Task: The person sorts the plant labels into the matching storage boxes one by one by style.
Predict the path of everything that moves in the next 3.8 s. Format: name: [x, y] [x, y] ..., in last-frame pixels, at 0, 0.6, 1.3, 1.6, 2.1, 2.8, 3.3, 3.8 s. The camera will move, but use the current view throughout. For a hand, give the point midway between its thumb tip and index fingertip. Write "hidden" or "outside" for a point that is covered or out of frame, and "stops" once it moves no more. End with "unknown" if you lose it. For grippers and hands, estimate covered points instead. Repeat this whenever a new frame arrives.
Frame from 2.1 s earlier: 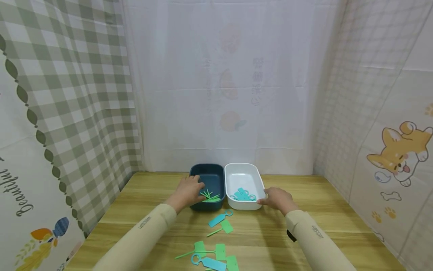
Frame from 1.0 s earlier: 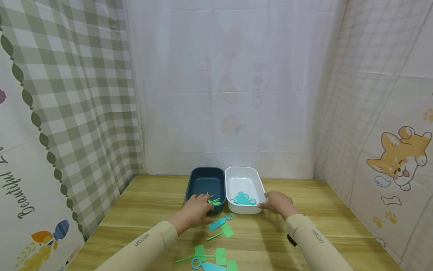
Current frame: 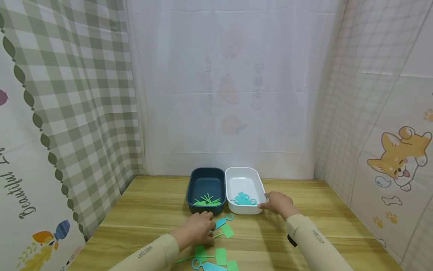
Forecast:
green T-shaped plant label: [226, 232] [226, 232] [227, 238] [227, 238] [228, 234] [229, 217] [222, 207] [215, 198]
left hand: [216, 240] [213, 244] [213, 237] [213, 235] [215, 231] [216, 215] [210, 208] [202, 201]

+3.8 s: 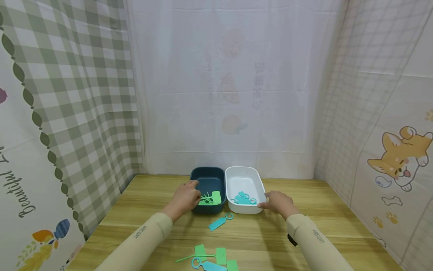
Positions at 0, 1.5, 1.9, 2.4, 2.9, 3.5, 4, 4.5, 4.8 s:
left hand: [202, 200] [202, 199] [203, 201] [207, 204] [213, 212] [214, 222] [213, 230] stops

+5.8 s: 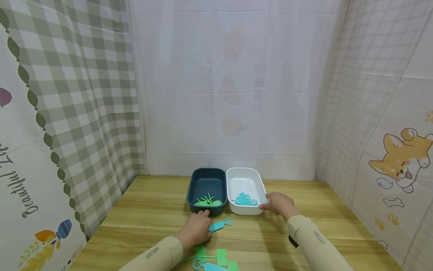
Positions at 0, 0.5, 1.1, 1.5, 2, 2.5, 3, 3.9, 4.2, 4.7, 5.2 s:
blue ring-top plant label: [219, 225] [220, 225] [223, 223] [226, 216] [227, 207] [228, 200] [232, 195] [241, 193] [242, 194] [243, 198] hidden
left hand: [212, 234] [211, 233] [214, 229] [215, 223] [218, 215] [220, 207] [225, 201] [235, 200] stops

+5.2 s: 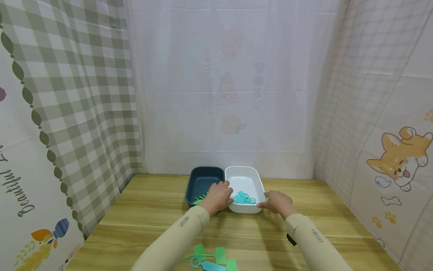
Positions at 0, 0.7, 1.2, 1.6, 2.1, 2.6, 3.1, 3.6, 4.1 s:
left hand: [236, 200] [231, 205] [221, 207] [212, 209] [203, 219] [209, 238] [212, 257] stops

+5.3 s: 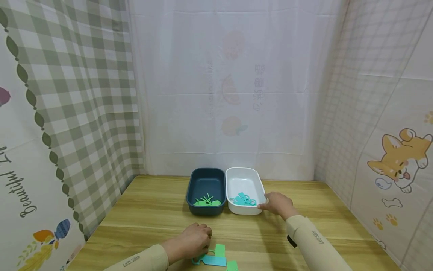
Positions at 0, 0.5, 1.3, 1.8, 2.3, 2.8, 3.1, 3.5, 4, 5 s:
green T-shaped plant label: [219, 251] [220, 248] [218, 238] [216, 231] [215, 223] [212, 215] [211, 208] [209, 196] [209, 190] [212, 201]
left hand: [210, 254] [211, 250] [210, 238] [207, 231] [205, 224] [204, 217] [203, 211] [202, 200] [201, 195] [206, 198]

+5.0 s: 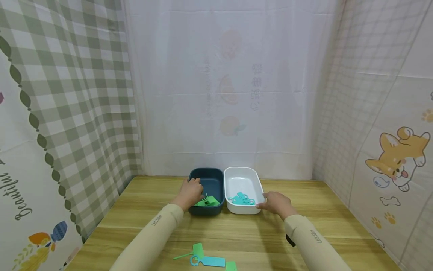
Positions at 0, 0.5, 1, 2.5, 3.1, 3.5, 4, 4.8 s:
left hand: [205, 198] [204, 201] [203, 203] [188, 236] [185, 257] [185, 254] [186, 252] [188, 250]

